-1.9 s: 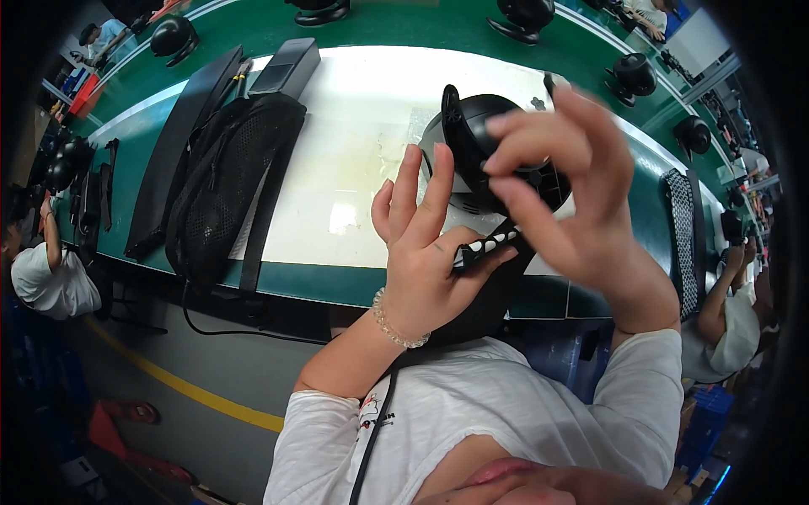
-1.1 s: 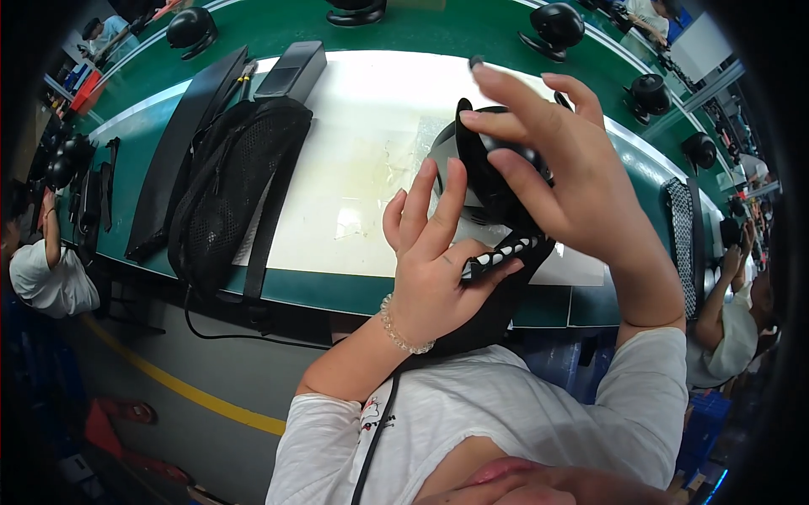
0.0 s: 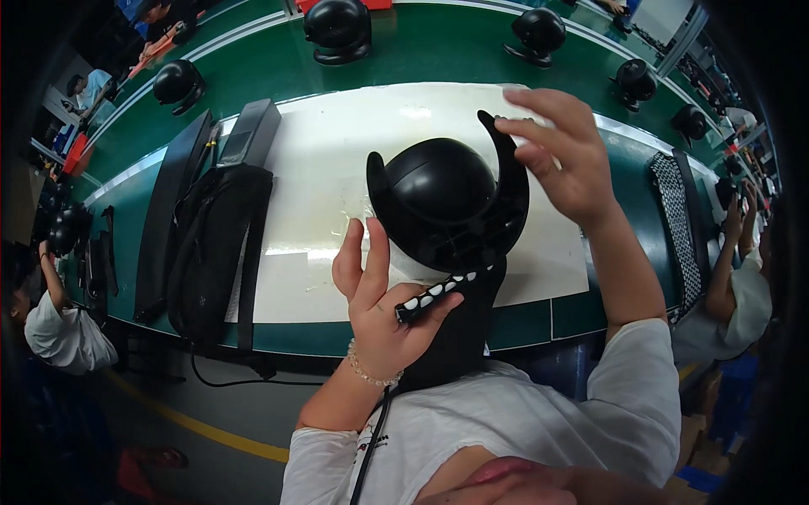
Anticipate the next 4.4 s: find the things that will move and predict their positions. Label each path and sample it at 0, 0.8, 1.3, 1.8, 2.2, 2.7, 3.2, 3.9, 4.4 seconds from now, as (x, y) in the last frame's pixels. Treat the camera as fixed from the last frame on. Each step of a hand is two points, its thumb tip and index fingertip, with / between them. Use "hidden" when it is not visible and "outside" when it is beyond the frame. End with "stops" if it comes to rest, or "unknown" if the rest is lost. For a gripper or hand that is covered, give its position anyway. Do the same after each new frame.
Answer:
black sheet of adhesive pads: (450, 316) (451, 319) (446, 334) (439, 332) (442, 317) (445, 343) (459, 319) (450, 315) (457, 322)
black round device with crescent base: (447, 202) outside (611, 71) stops
black round device with crescent base: (537, 34) (537, 34) (537, 34) (602, 40) (681, 64) (462, 208) (442, 203) stops
left hand: (455, 294)/(422, 291) (440, 330)/(416, 308) (428, 346)/(393, 330) (419, 345)/(385, 322) (437, 323)/(401, 306) (434, 352)/(422, 338) (456, 322)/(437, 299) (438, 315)/(420, 314) (449, 317)/(433, 315)
right hand: (513, 144)/(504, 112) (504, 70)/(493, 60) (543, 66)/(555, 58) (572, 71)/(576, 64) (624, 81)/(620, 76) (485, 153)/(468, 151) (495, 311)/(499, 280) (520, 307)/(532, 294) (501, 313)/(514, 315)

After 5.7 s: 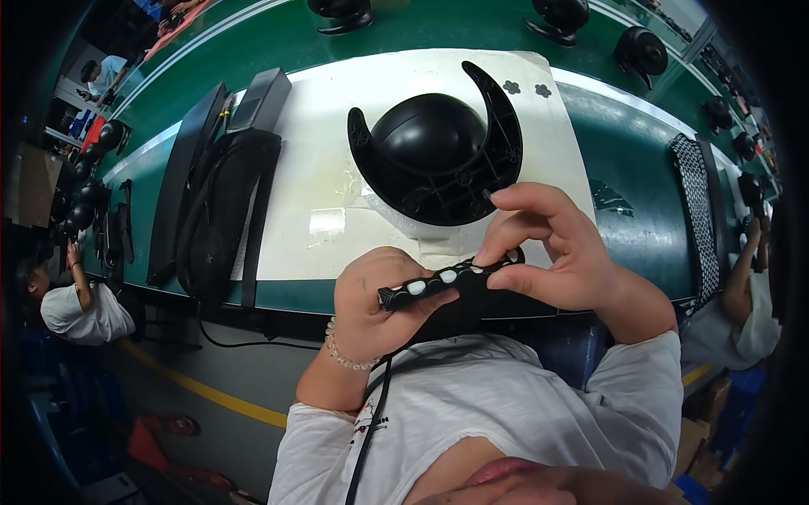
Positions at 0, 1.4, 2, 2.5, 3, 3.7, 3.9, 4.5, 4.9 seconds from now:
black sheet of adhesive pads: (455, 297) (461, 283) (453, 279) (456, 276) (458, 275) (462, 271) (461, 270) (452, 278) (443, 288)
left hand: (451, 295)/(431, 283) (455, 283)/(435, 276) (458, 254)/(444, 239) (457, 251)/(443, 238) (457, 249)/(443, 234) (455, 247)/(438, 234) (453, 246)/(437, 233) (442, 259)/(417, 249) (437, 285)/(412, 268)
right hand: (495, 287)/(491, 193) (496, 207)/(539, 109) (490, 233)/(450, 257) (496, 212)/(495, 169) (514, 220)/(502, 206) (525, 159)/(521, 151) (529, 163)/(524, 154) (546, 118)/(546, 84) (511, 40)/(510, 30)

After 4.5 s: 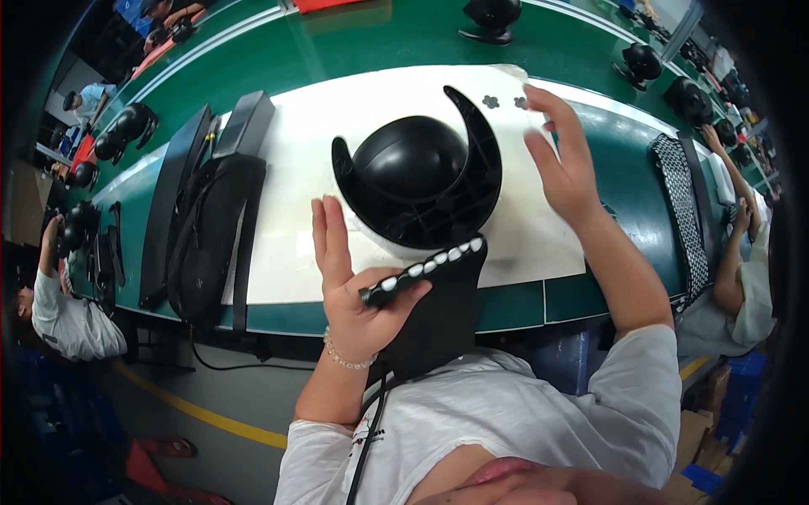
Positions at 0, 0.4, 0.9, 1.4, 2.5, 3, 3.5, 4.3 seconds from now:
black sheet of adhesive pads: (439, 298) (431, 307) (429, 305) (424, 323) (439, 316) (441, 321) (427, 307) (432, 296)
black round device with crescent base: (490, 16) (490, 16) (574, 61) (600, 114) stops
left hand: (428, 280)/(404, 271) (424, 304)/(399, 289) (412, 303)/(392, 283) (412, 315)/(392, 299) (438, 308)/(419, 295) (447, 311)/(438, 302) (424, 303)/(414, 288) (439, 280)/(423, 259)
right hand: (528, 134)/(527, 100) (493, 54)/(492, 44) (547, 103)/(547, 97) (468, 306)/(460, 270) (477, 288)/(483, 283) (470, 331)/(470, 373) (463, 322)/(459, 324) (432, 228)/(386, 177)

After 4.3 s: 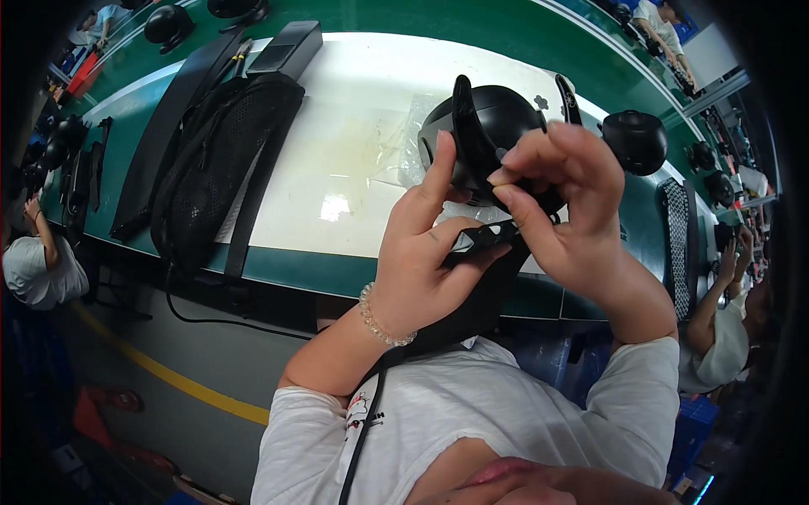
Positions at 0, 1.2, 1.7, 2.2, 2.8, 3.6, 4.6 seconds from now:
black sheet of adhesive pads: (483, 265) hidden (486, 270) (489, 269) (486, 272) (502, 280) (478, 280)
black round device with crescent base: (496, 145) (476, 142) (502, 153) (502, 152) (501, 156) (524, 12) (524, 12)
black round device with crescent base: (633, 141) (633, 141) (633, 141) (633, 141) (633, 141) (633, 141) (588, 106)
right hand: (514, 194)/(537, 124) (511, 139)/(513, 70) (577, 97)/(564, 94) (572, 112)/(568, 101) (564, 74)/(536, 86) (526, 62)/(522, 55) (646, 98)/(627, 92)

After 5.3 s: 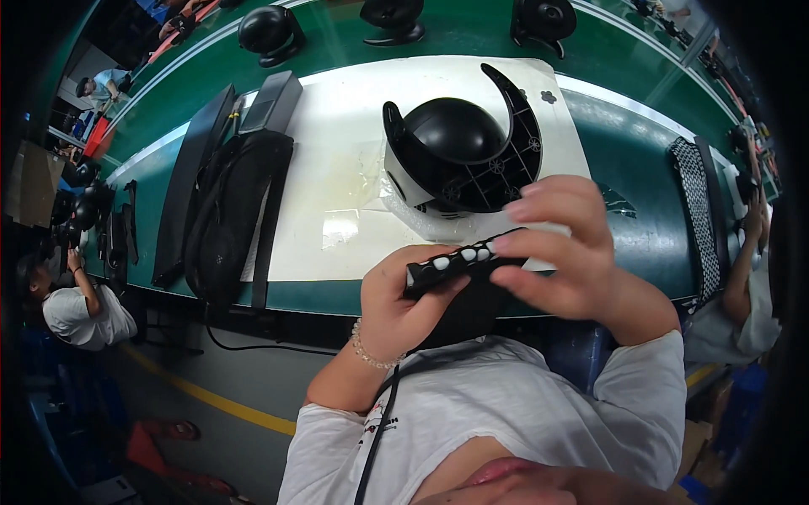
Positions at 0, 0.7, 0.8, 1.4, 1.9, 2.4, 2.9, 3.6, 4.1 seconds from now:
black sheet of adhesive pads: (465, 283) (466, 290) (467, 294) (474, 265) (490, 259) (490, 261) (490, 261) (490, 262) (486, 271)
left hand: (458, 280)/(451, 249) (467, 286)/(462, 265) (466, 287)/(461, 263) (470, 281)/(458, 271) (482, 253)/(462, 230) (483, 251)/(468, 231) unknown
right hand: (507, 262)/(511, 234) (473, 286)/(471, 263) (471, 291)/(458, 274) (479, 345)/(470, 324) (520, 165)/(522, 80) (538, 197)/(559, 137) (544, 208)/(538, 177) (543, 154)/(542, 148) (544, 265)/(557, 200)

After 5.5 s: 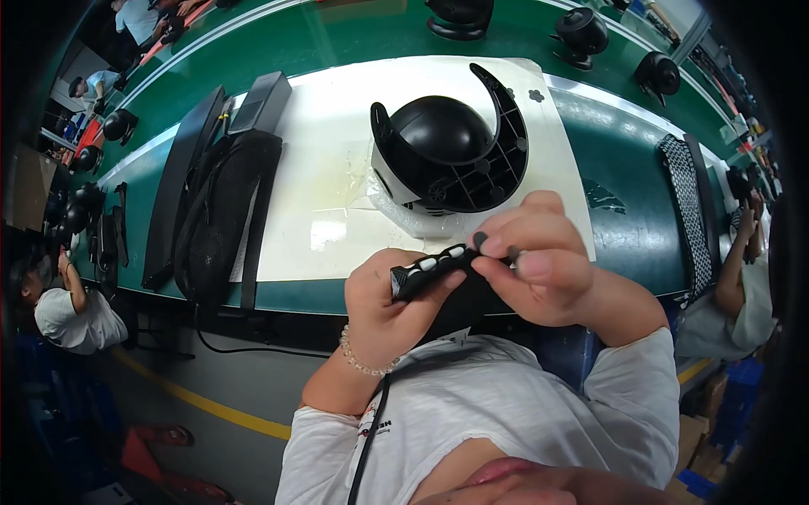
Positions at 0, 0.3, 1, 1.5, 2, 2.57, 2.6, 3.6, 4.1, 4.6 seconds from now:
black sheet of adhesive pads: (455, 285) (446, 273) (446, 272) (456, 262) (454, 262) (453, 269) (454, 268) (452, 268) (449, 275) (447, 273)
black round device with crescent base: (449, 151) (449, 151) (440, 148) (428, 156) (424, 152) (450, 154) (450, 154) (455, 95) (495, 15) (516, 20)
left hand: (453, 276)/(433, 272) (442, 267)/(425, 271) (454, 247)/(435, 232) (455, 241)/(436, 229) (454, 241)/(435, 229) (450, 242)/(427, 232) (450, 242)/(427, 232) (438, 257)/(418, 246) (434, 276)/(417, 258) (435, 273)/(414, 256)
right hand: (482, 279)/(497, 271) (483, 290)/(485, 291) (471, 224)/(426, 213) (409, 129)/(398, 39) (443, 145)/(413, 82) (502, 82)/(489, 82) (502, 84)/(490, 83) (503, 26)/(483, 37) (528, 54)/(525, 45) (592, 53)/(601, 50)

